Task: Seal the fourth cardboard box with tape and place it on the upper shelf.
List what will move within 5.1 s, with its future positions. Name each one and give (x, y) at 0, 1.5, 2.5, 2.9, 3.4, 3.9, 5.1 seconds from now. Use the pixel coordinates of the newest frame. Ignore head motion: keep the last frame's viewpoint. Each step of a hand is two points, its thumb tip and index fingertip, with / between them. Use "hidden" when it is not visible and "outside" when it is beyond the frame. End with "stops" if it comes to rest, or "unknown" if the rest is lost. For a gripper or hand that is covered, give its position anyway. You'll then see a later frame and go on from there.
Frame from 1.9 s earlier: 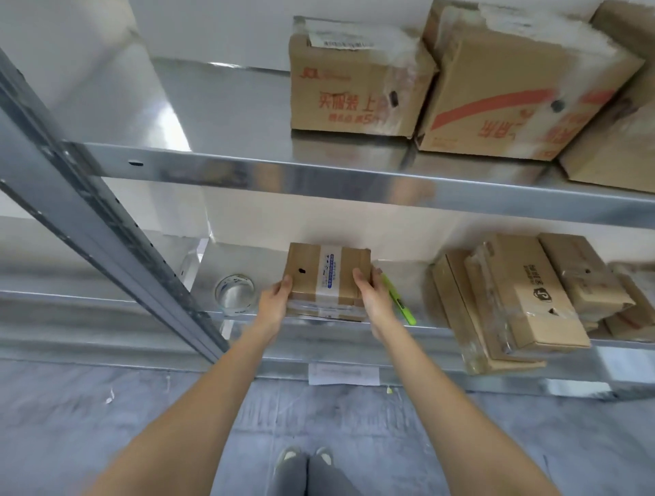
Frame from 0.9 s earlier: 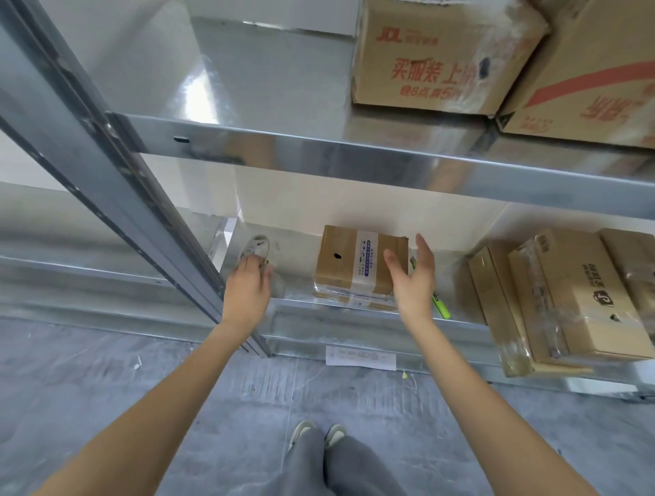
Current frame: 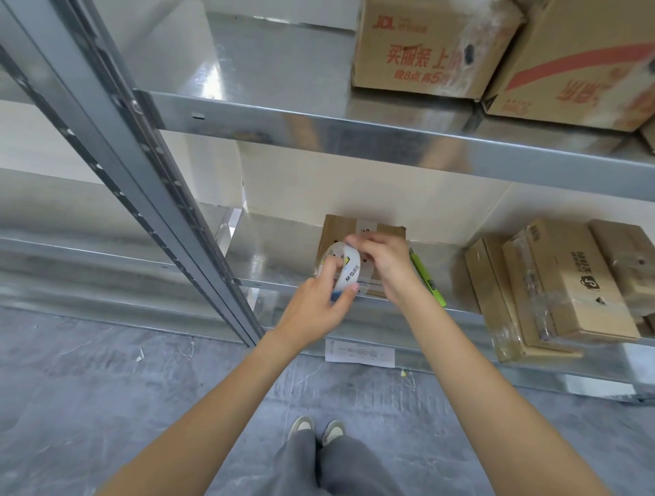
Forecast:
roll of clear tape: (340, 267) (328, 288) (327, 290) (328, 291) (332, 296) (327, 296) (312, 302)
left hand: (355, 283)/(347, 272) (330, 278)/(335, 304) (333, 269)/(338, 297) (333, 269)/(339, 297) (339, 274)/(329, 249) (336, 276)/(328, 248) (329, 274)/(326, 253)
right hand: (349, 242)/(346, 242) (356, 200)/(354, 201) (350, 204)/(345, 212) (346, 207)/(344, 219) (342, 223)/(350, 221) (349, 225)/(350, 225) (332, 279)/(341, 223)

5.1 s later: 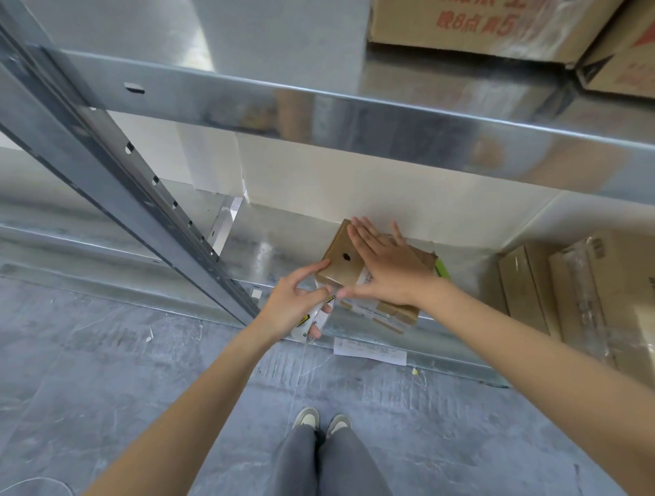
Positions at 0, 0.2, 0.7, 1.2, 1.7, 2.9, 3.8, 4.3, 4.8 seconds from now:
roll of clear tape: (312, 317) (313, 318) (310, 318) (322, 309) (336, 241) (321, 270) (321, 293) stops
left hand: (333, 287)/(331, 259) (336, 290)/(334, 260) (335, 289)/(332, 256) (324, 305)/(317, 291) (346, 229)/(344, 262) (329, 266)/(326, 301) (331, 282)/(316, 257) (327, 283)/(316, 249) (330, 284)/(313, 249)
right hand: (337, 293)/(351, 223) (338, 292)/(347, 240) (357, 291)/(334, 259) (362, 300)/(366, 239) (363, 273)/(375, 212) (345, 282)/(361, 209) (345, 285)/(359, 208) (342, 278)/(335, 233) (348, 288)/(359, 213)

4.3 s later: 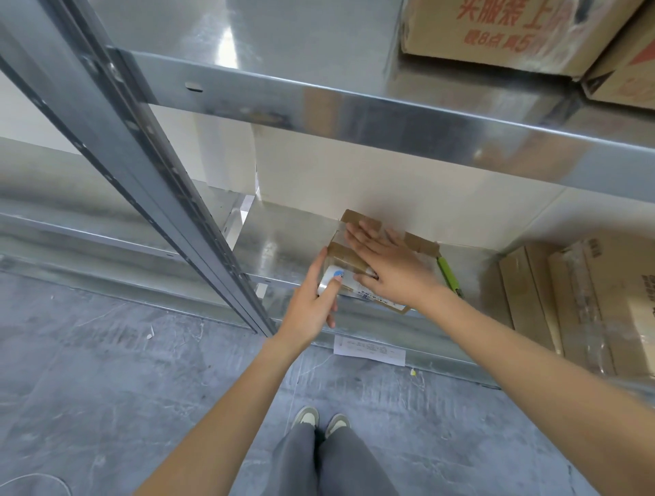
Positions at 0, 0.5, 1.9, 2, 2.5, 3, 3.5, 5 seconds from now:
small taped cardboard box: (379, 261) (381, 259) (360, 284) (361, 284) (359, 281) (357, 280) (359, 276) (358, 270)
roll of clear tape: (331, 284) (333, 283) (321, 270) (321, 274) (309, 274) (300, 301) (299, 301) (343, 208)
left hand: (341, 276)/(330, 244) (344, 277)/(326, 244) (319, 243)/(323, 272) (325, 243)/(326, 274) (306, 265)/(311, 291) (301, 295)/(306, 265) (300, 291)/(307, 263) (349, 189)/(341, 213)
right hand: (353, 273)/(347, 229) (359, 283)/(371, 211) (331, 289)/(361, 228) (330, 288)/(360, 227) (330, 282)/(363, 224) (329, 283)/(355, 219) (325, 304)/(309, 260) (321, 248)/(355, 218)

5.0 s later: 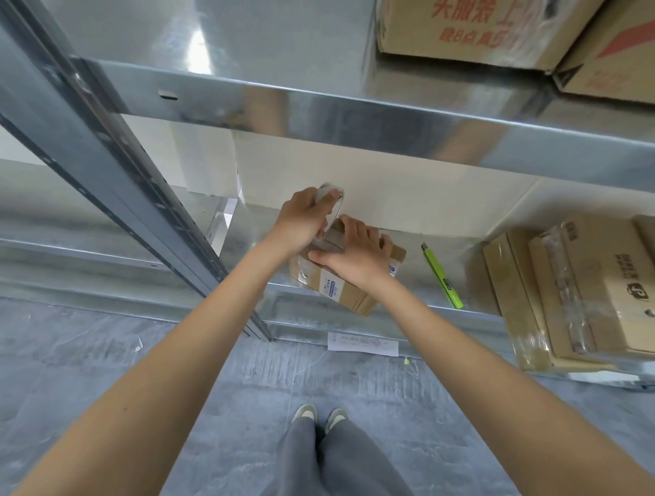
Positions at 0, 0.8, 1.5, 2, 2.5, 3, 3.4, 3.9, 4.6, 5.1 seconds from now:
small taped cardboard box: (348, 268) (347, 262) (347, 262) (346, 263) (345, 259) (347, 255) (349, 251) (352, 245) stops
roll of clear tape: (329, 208) (294, 271) (293, 280) (298, 285) (298, 284) (304, 307) (318, 303) (322, 300) (322, 303) (321, 307)
green utility knife: (442, 276) (442, 276) (442, 276) (442, 276) (442, 276) (442, 276) (442, 276) (436, 268) (365, 279) (351, 280)
left hand: (334, 189)/(327, 213) (291, 231)/(290, 266) (295, 261)/(293, 282) (300, 278)/(297, 269) (299, 277)/(298, 255) (309, 282)/(310, 277) (322, 282)/(322, 281) stops
right hand: (309, 249)/(341, 216) (311, 249)/(335, 214) (324, 244)/(339, 211) (311, 244)/(338, 210) (318, 270)/(304, 241) (325, 267)/(312, 233) (333, 266)/(342, 218) (438, 265)/(451, 257) (360, 282)/(344, 258) (366, 285)/(337, 265)

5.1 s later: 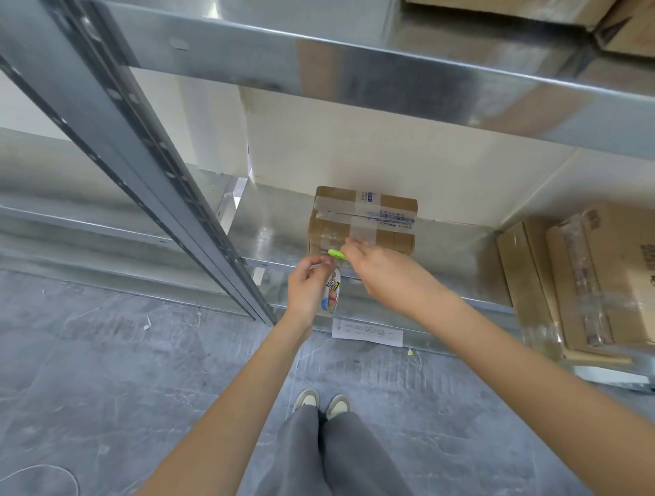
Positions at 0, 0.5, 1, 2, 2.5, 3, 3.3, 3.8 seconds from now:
roll of clear tape: (329, 287) (329, 289) (328, 293) (300, 292) (265, 238) stops
green utility knife: (360, 261) (371, 257) (371, 257) (377, 252) (457, 245) (452, 265) (462, 264) (462, 264)
left hand: (330, 263)/(331, 263) (328, 259)/(331, 263) (327, 261)/(331, 264) (299, 266)/(302, 270) (280, 246)/(284, 228) (276, 259)/(288, 235) (278, 258)/(288, 234) (285, 251)/(286, 223)
right hand: (375, 267)/(346, 246) (369, 258)/(346, 241) (362, 262)/(345, 250) (370, 261)/(347, 241) (456, 250)/(451, 238) (447, 268)/(444, 253) (427, 234)/(430, 227) (424, 226)/(408, 224)

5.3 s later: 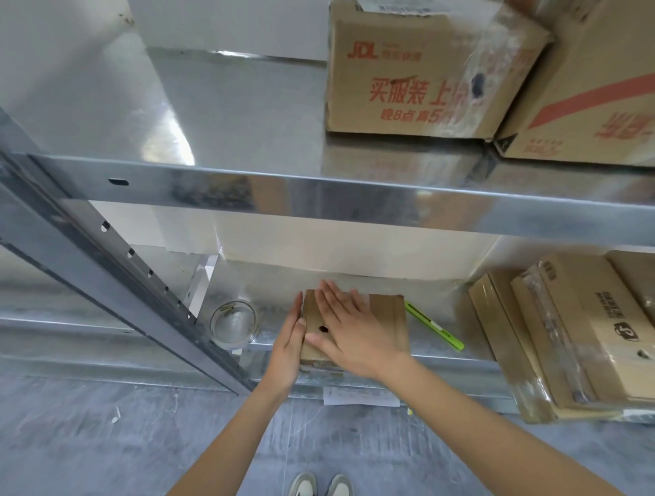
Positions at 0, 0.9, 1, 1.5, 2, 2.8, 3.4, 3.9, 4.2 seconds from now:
left hand: (303, 320)/(302, 294) (303, 318)/(304, 296) (300, 317)/(305, 296) (295, 301)/(316, 305) (311, 302)/(325, 304) (297, 283)/(331, 294) (302, 296)/(315, 288) (304, 294)/(322, 295) (295, 294)/(319, 296)
right hand: (308, 332)/(319, 287) (359, 364)/(397, 310) (367, 359)/(400, 313) (366, 294)/(392, 263) (316, 323)/(322, 287) (375, 304)/(410, 282) (313, 303)/(319, 272) (325, 382)/(324, 335) (368, 335)/(400, 301)

